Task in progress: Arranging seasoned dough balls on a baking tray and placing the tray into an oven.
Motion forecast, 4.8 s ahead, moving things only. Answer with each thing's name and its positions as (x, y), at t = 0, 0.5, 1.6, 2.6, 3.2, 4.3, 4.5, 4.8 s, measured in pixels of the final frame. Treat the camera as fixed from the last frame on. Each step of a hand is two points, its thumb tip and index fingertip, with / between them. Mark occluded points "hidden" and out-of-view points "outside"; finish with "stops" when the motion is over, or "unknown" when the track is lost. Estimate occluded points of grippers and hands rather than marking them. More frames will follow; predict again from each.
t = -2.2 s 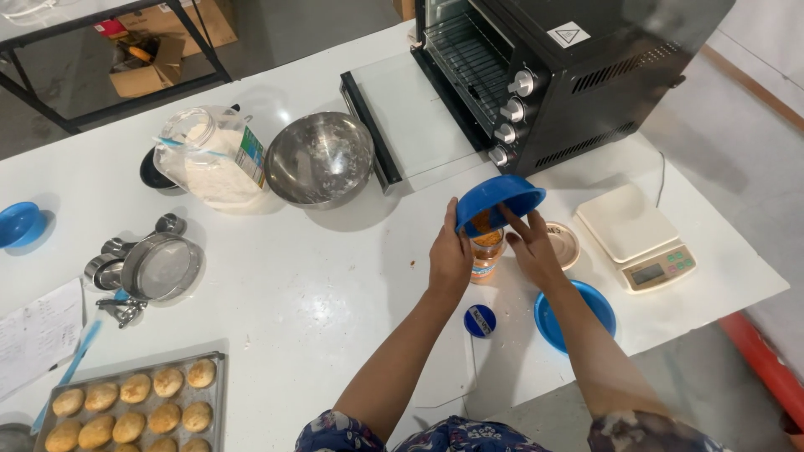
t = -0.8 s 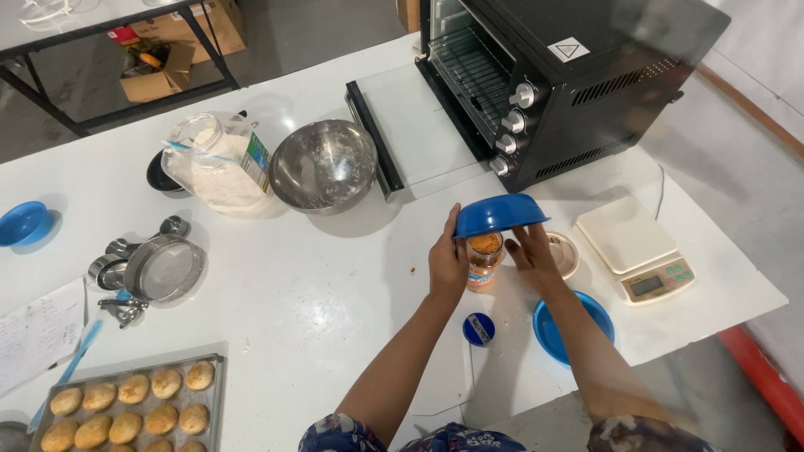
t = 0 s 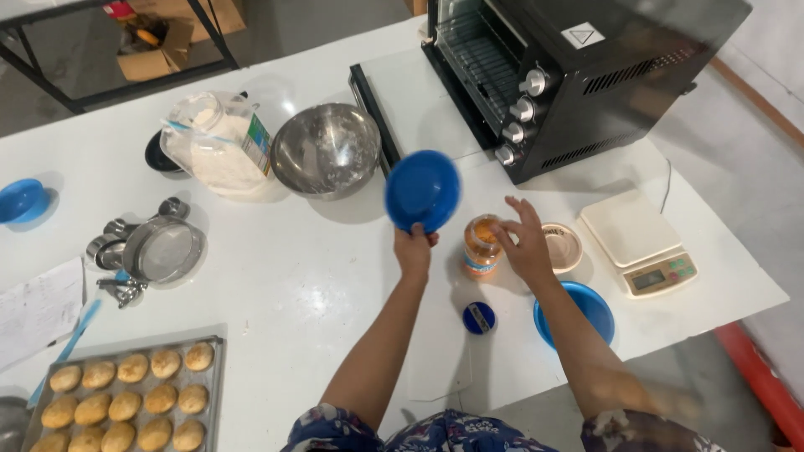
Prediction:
dark blue plastic bowl: (422, 191) (375, 272) stops
blue labeled jar lid: (479, 318) (474, 325) (489, 241) (523, 243) (484, 252) hidden hidden hidden
metal baking tray with dough balls: (126, 407) (126, 407) (126, 407) (126, 407) (126, 407) (119, 414) (104, 426) (84, 437)
left hand: (418, 226)/(413, 214) (370, 298)/(375, 294) unknown
right hand: (495, 233)/(491, 230) (483, 328)/(484, 297) (508, 261)/(505, 239) (544, 266)/(521, 226) (500, 277)/(477, 239) (183, 353)/(188, 348) (93, 394)/(79, 387) (215, 361)/(197, 353)

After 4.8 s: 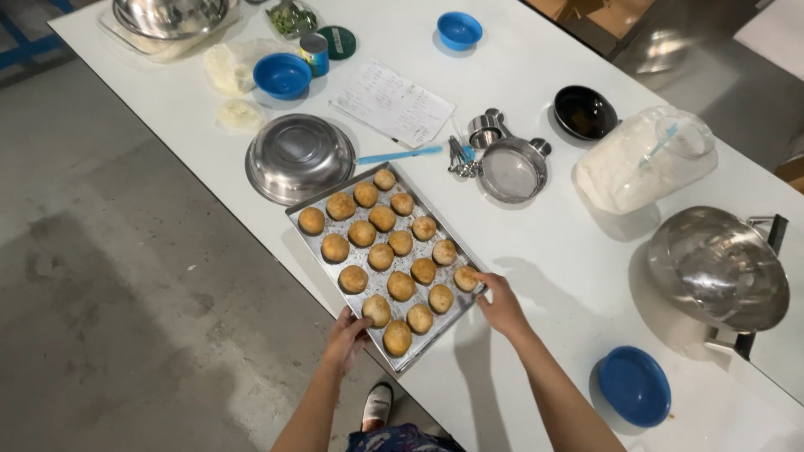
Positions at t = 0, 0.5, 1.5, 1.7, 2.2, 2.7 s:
metal baking tray with dough balls: (389, 264) (387, 280) (457, 310) (490, 315) (745, 373) outside
left hand: (367, 319)/(364, 305) (340, 334)/(347, 309) (365, 351)/(388, 317) (380, 342)/(404, 309) (517, 331)/(536, 308) outside
right hand: (478, 298)/(471, 276) (494, 278)/(491, 267) (474, 308)/(478, 266) (596, 292)/(614, 256) outside outside

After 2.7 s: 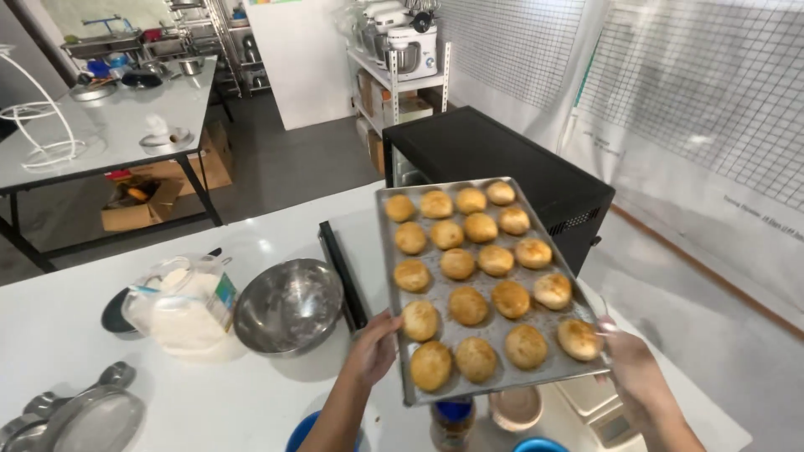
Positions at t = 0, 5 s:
metal baking tray with dough balls: (487, 284) (507, 221)
left hand: (393, 319)/(408, 306) outside
right hand: (604, 322)/(583, 336) (461, 279)/(458, 247)

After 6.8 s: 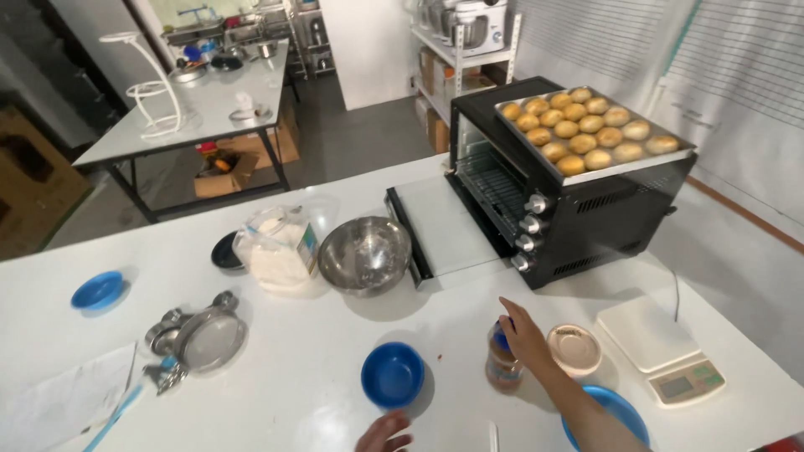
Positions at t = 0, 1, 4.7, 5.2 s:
dark blue plastic bowl: (393, 374) (393, 374) (460, 338) (505, 329)
blue labeled jar lid: (504, 334) (467, 330) hidden hidden
left hand: (390, 418)/(396, 414) (467, 335)/(463, 327) outside outside
right hand: (501, 319)/(501, 304) (465, 321)/(467, 311) (415, 358)/(422, 355) (437, 335)/(444, 322)

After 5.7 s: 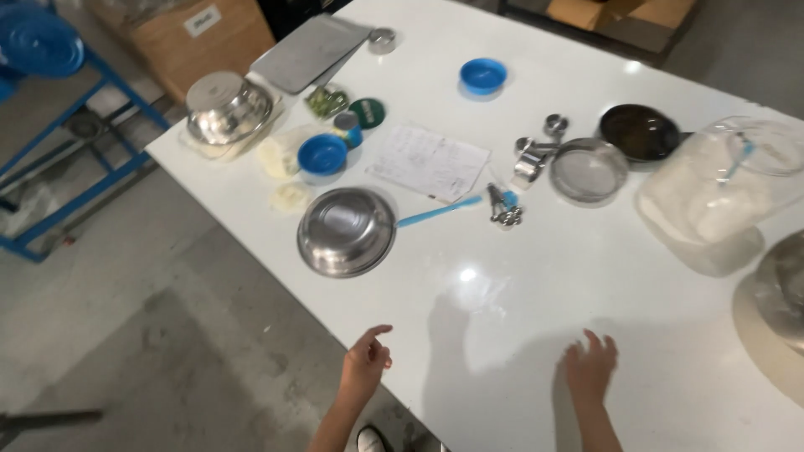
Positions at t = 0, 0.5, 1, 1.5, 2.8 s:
left hand: (384, 353)/(389, 331) (204, 357)/(207, 345) (273, 281)/(265, 258) (183, 284)/(193, 277) (104, 89)/(119, 88)
right hand: (573, 349)/(586, 333) (421, 313)/(432, 294) unknown

